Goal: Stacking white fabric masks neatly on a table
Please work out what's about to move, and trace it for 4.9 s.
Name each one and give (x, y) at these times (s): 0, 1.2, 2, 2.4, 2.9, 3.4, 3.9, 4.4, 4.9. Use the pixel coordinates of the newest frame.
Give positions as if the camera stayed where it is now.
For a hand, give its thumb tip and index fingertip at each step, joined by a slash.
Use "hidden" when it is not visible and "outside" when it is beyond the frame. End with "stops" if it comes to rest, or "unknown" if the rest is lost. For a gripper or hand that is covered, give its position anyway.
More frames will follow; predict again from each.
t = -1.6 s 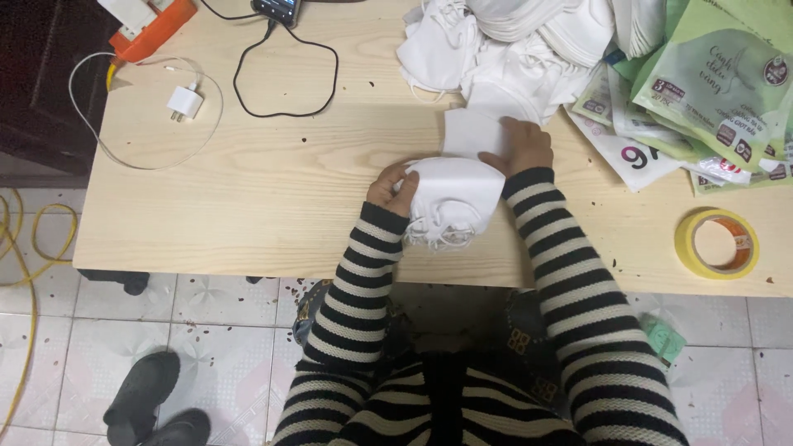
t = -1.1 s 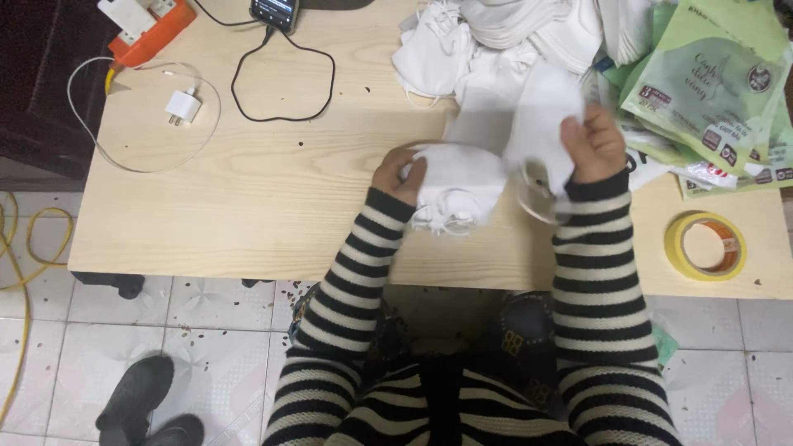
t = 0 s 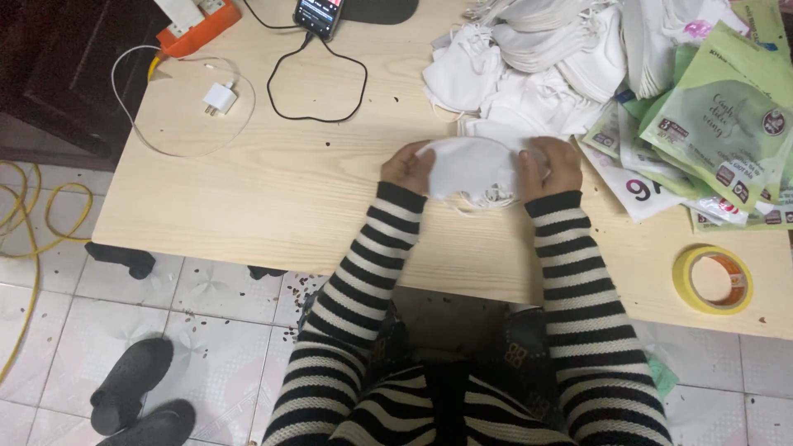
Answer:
bunch of white fabric masks: (471, 171) (467, 195) (448, 188) (436, 185) (437, 180) (433, 186) (453, 196) stops
white fabric mask: hidden (504, 145) (504, 145) (502, 153) (515, 164) (508, 187) (460, 190) (455, 192) (453, 193)
left hand: (432, 155)/(430, 142) (430, 165)/(435, 160) (421, 163)/(424, 154) (406, 160)/(408, 153) (408, 156)/(412, 150) (404, 155)/(409, 148) (421, 165)/(426, 161) (423, 162)/(434, 160) (426, 174)/(431, 167)
right hand: (521, 149)/(529, 141) (497, 173)/(505, 170) (512, 157)/(533, 139) (511, 164)/(537, 145) (548, 146)/(553, 144) (531, 156)/(528, 160) (483, 173)/(491, 170) (473, 176)/(482, 174) (476, 170)/(486, 167)

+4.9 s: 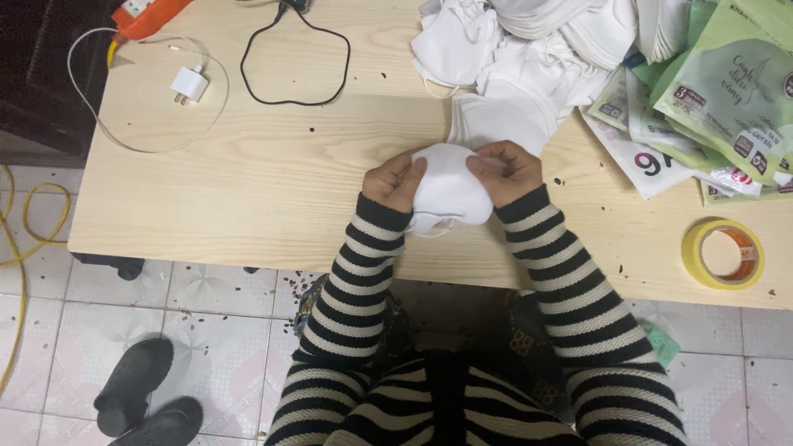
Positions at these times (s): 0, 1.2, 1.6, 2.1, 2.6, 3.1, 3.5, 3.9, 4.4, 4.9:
bunch of white fabric masks: (446, 187) (430, 175) (429, 173) (423, 168) (443, 186) (439, 179) (436, 179) (429, 173) (442, 182) (445, 186)
white fabric mask: (499, 121) (499, 121) (491, 136) (501, 143) (451, 183) (442, 177) hidden hidden hidden hidden
white fabric mask: hidden hidden hidden hidden hidden (490, 126) (490, 126) (502, 133) (453, 182) (451, 185)
left hand: (419, 162)/(424, 154) (403, 149)/(408, 141) (403, 148)/(408, 140) (398, 147)/(403, 137) (415, 156)/(419, 147) (413, 155)/(416, 144) (407, 153)/(410, 141) (399, 150)/(404, 139) (405, 152)/(411, 143) (413, 153)/(420, 150)
right hand: (473, 153)/(483, 150) (503, 144)/(520, 119) (521, 131)/(524, 128) (538, 118)/(547, 119) (476, 157)/(483, 151) (494, 137)/(502, 131) (500, 148)/(528, 113) (532, 122)/(538, 120) (475, 165)/(483, 163) (469, 167)/(475, 165)

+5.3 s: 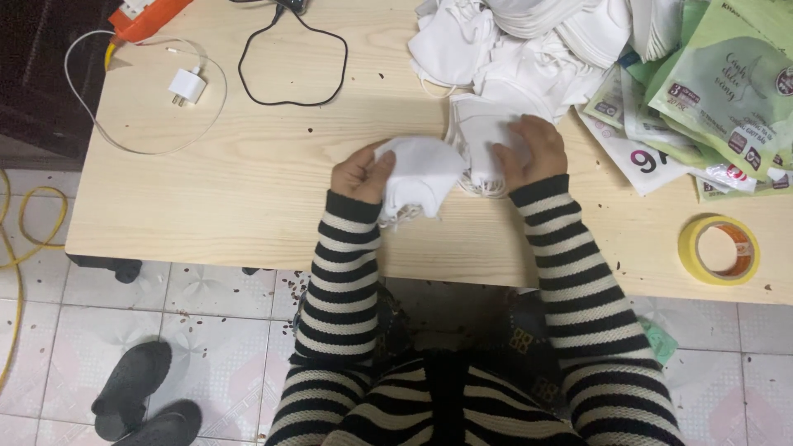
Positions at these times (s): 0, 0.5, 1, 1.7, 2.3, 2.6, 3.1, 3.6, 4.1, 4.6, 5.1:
bunch of white fabric masks: (420, 176) (426, 179) (422, 172) (445, 193) (444, 186) (440, 183) (438, 181) (445, 187) (449, 195) (446, 194) (442, 190)
white fabric mask: (486, 131) (486, 131) (492, 166) (449, 198) (445, 189) hidden hidden hidden hidden hidden hidden
white fabric mask: hidden hidden hidden hidden (487, 123) (487, 123) (500, 131) (461, 177) (453, 193) (451, 190) (473, 180)
left hand: (392, 152)/(394, 140) (400, 152)/(402, 140) (397, 150)/(401, 138) (423, 163)/(428, 156) (421, 162)/(419, 142) (402, 161)/(397, 133) (405, 165)/(420, 152) (405, 149)/(415, 143) (426, 164)/(430, 162) (430, 162)/(439, 161) (423, 159)/(428, 158)
right hand: (496, 143)/(510, 126) (487, 158)/(509, 130) (498, 157)/(511, 144) (459, 177)/(468, 177) (476, 147)/(485, 132) (495, 150)/(521, 108) (531, 118)/(538, 117) (487, 157)/(495, 137) (467, 166)/(477, 156) (476, 163)/(471, 157) (498, 159)/(496, 150)

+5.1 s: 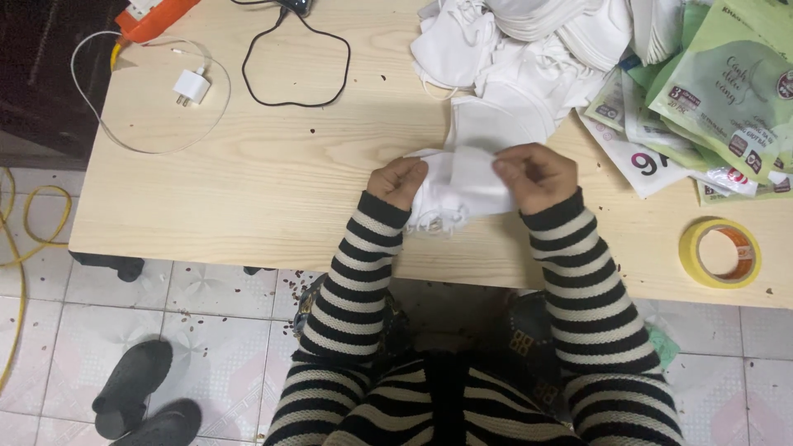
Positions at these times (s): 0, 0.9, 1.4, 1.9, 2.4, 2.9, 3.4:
white fabric mask: hidden (485, 128) (485, 128) (508, 123) (462, 183) (460, 189) hidden
white fabric mask: hidden hidden hidden hidden (491, 124) (491, 124) (509, 121)
right hand: (498, 161)/(496, 152) (505, 143)/(519, 126) (502, 154)/(522, 129) (531, 127)/(543, 126) (484, 165)/(495, 156) (504, 151)/(531, 119) (549, 119)/(553, 122)

